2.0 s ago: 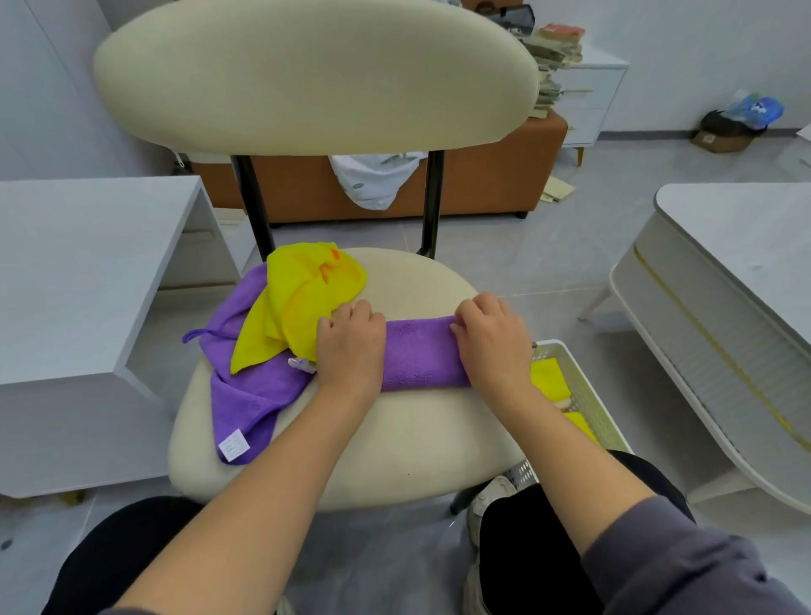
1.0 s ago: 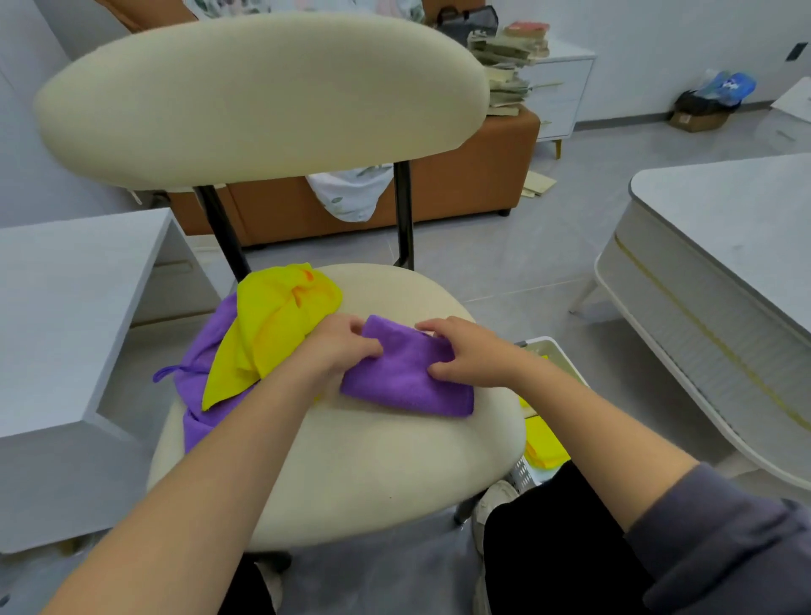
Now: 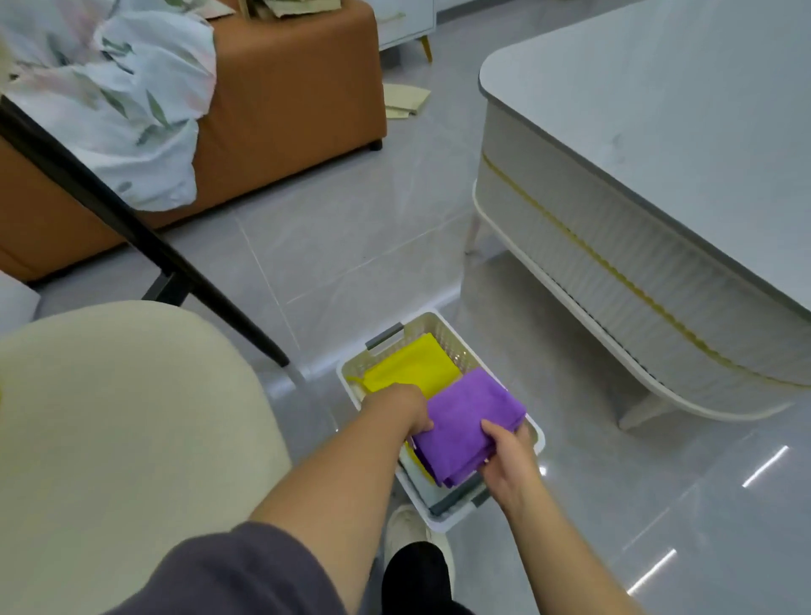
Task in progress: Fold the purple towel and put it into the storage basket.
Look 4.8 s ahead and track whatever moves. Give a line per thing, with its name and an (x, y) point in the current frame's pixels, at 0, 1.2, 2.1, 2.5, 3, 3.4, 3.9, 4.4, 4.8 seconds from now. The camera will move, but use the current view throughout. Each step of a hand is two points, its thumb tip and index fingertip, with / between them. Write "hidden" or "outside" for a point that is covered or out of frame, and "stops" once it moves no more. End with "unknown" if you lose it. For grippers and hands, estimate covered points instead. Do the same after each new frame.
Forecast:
purple towel: (466, 425) (456, 445) (437, 454) stops
yellow towel: outside outside outside outside outside outside outside (9, 503) outside
left hand: (430, 423)/(410, 428) (449, 460)/(431, 428) (309, 390)/(305, 363) outside outside outside outside outside outside
right hand: (478, 423)/(490, 404) (466, 421)/(457, 405) (383, 367)/(361, 345) outside outside outside outside (4, 492)/(7, 451) (97, 358)/(60, 378)

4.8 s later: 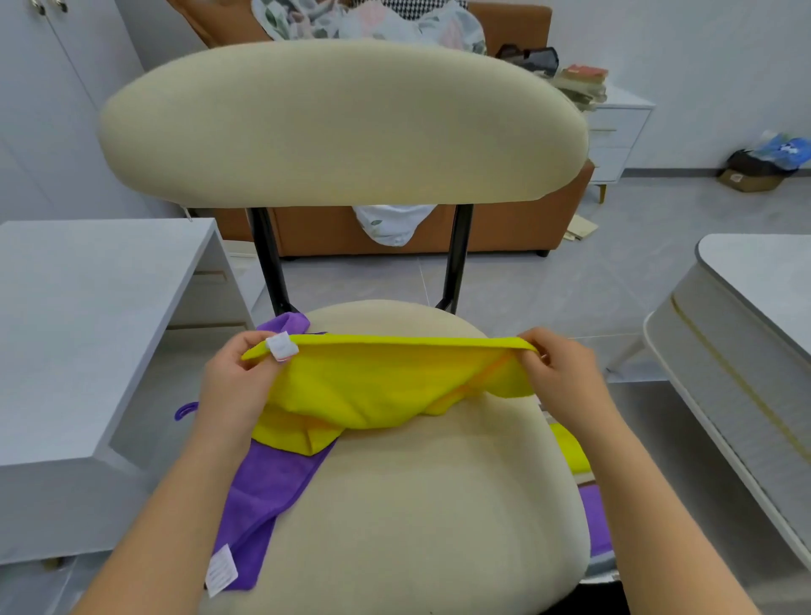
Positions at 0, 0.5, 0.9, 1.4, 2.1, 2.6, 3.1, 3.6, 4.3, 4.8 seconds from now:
yellow towel: (383, 383) (392, 373) (382, 379) (389, 422) (400, 462) (402, 426) (395, 426) (401, 441) (421, 427) (410, 271)
left hand: (289, 337)/(286, 338) (191, 221)/(207, 267) (102, 196)/(109, 205) (178, 222)/(183, 230) (379, 300)/(401, 309) (384, 299)/(401, 290) (415, 345)/(390, 287) (441, 367)/(396, 370) (355, 406)/(342, 393) (262, 63)/(233, 55)
right hand: (521, 346)/(506, 349) (573, 341)/(564, 343) (652, 252)/(649, 276) (604, 210)/(593, 235) (415, 317)/(398, 308) (416, 289)/(393, 281) (405, 314)/(386, 314) (423, 354)/(405, 344) (537, 276)/(521, 263) (675, 56)/(656, 65)

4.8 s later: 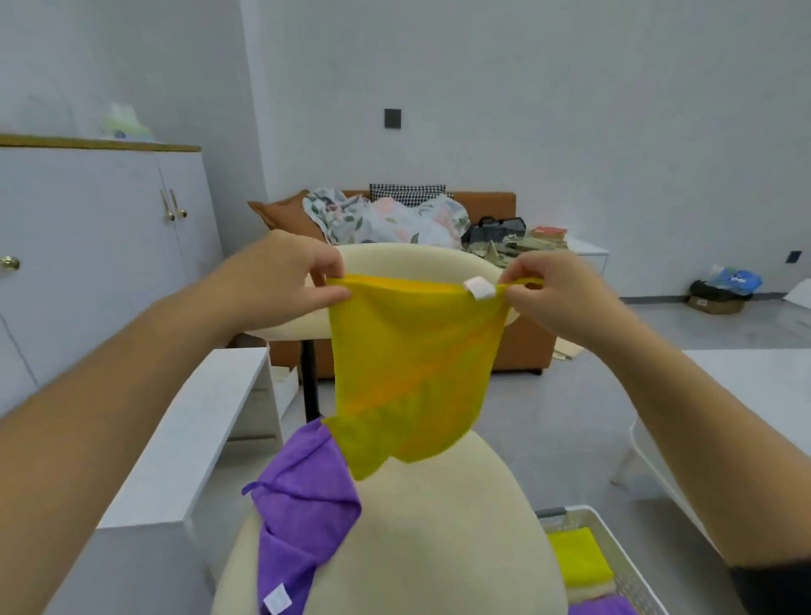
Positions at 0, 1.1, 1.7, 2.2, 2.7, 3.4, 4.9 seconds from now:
yellow towel: (408, 365) (423, 328) (428, 416) (424, 466) (428, 512) (418, 502) (418, 497)
left hand: (355, 294)/(347, 293) (375, 271)/(369, 266) (381, 286)/(379, 291) (389, 495)/(392, 480) (378, 480)/(377, 490) (375, 447)/(362, 456) (405, 466)/(383, 455)
right hand: (505, 284)/(497, 289) (512, 265)/(500, 265) (501, 298)/(501, 312) (510, 466)/(503, 475) (488, 469)/(491, 486) (465, 440)/(466, 445) (429, 461)/(435, 468)

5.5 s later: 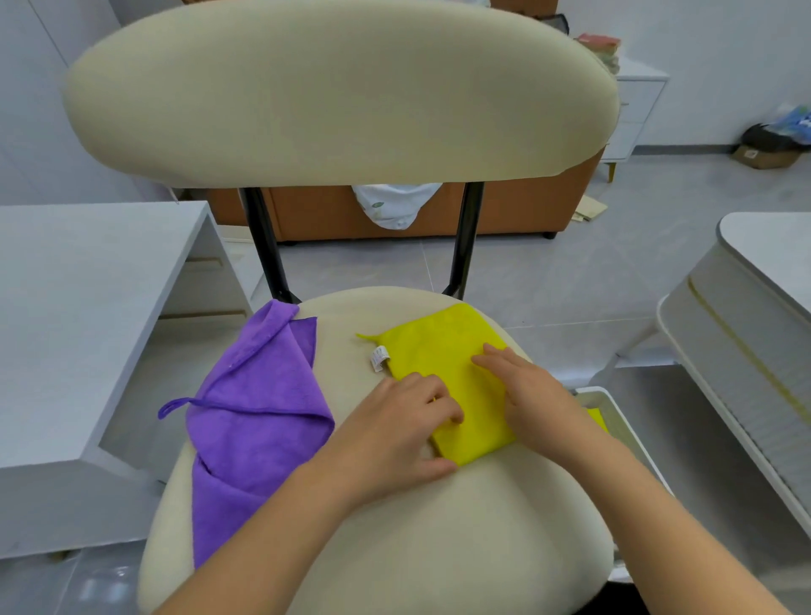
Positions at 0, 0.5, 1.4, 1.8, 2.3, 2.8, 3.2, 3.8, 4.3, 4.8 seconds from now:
yellow towel: (454, 378) (448, 367) (453, 386) (449, 394) (431, 397) (439, 393) (438, 398) (432, 407) (573, 361) (642, 462)
left hand: (459, 470)/(459, 425) (421, 396)/(416, 406) (397, 447)/(427, 411) (402, 369)/(395, 383) (374, 359)/(363, 374) (357, 392)/(368, 389) (428, 396)/(408, 344) (438, 382)/(410, 364) (565, 359)/(555, 314) (650, 437)/(624, 421)
right hand: (514, 392)/(468, 348) (496, 456)/(472, 360) (504, 431)/(477, 393) (497, 386)/(505, 404) (480, 352)/(494, 372) (503, 350)/(497, 355) (455, 386)/(448, 341) (459, 373)/(468, 320) (630, 348)/(580, 355) (671, 472)/(667, 461)

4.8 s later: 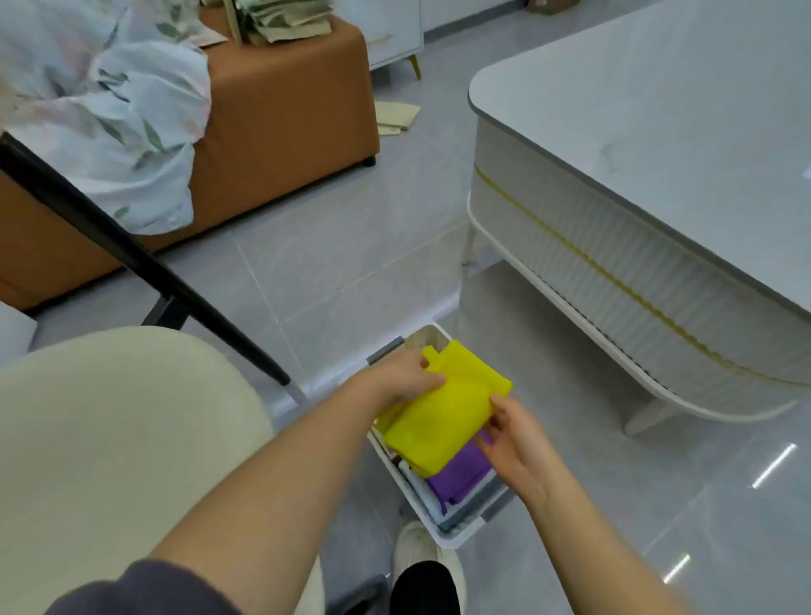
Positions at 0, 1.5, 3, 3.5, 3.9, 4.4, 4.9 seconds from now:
yellow towel: (446, 408) (469, 438) (431, 480) stops
left hand: (446, 376)/(429, 362) (453, 398)/(447, 397) outside outside outside outside outside
right hand: (483, 400)/(478, 389) (499, 447)/(502, 421) (137, 455)/(77, 460) outside outside outside outside

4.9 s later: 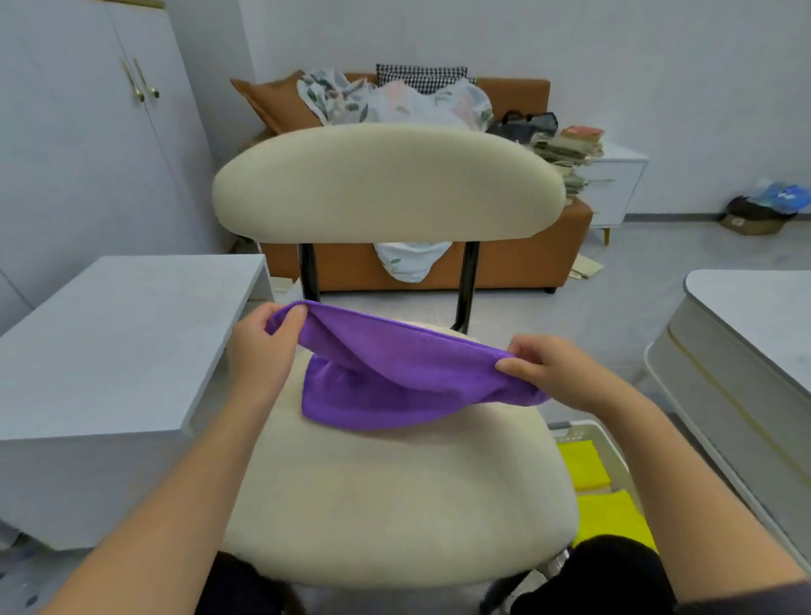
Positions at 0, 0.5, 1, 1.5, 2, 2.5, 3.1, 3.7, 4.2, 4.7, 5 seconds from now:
purple towel: (399, 372) (399, 339) (430, 360) (421, 396) (414, 371) (408, 361) (412, 355) (423, 341) (438, 342) (446, 274) (437, 388)
left hand: (300, 306)/(301, 324) (242, 201)/(238, 219) (256, 210)/(254, 223) (419, 290)/(417, 302) (410, 297)/(410, 310) (401, 304)/(421, 319) (391, 280)/(424, 316) (385, 323)/(437, 280) (364, 274)/(367, 272) (334, 132)/(353, 128) (341, 168)/(349, 149)
right hand: (491, 365)/(511, 376) (586, 267)/(595, 276) (574, 232)/(571, 242) (428, 298)/(423, 301) (421, 303)/(405, 302) (426, 316)/(409, 314) (431, 329)/(416, 319) (458, 302)/(447, 292) (517, 256)/(515, 251) (583, 150)/(573, 132) (547, 188)/(531, 182)

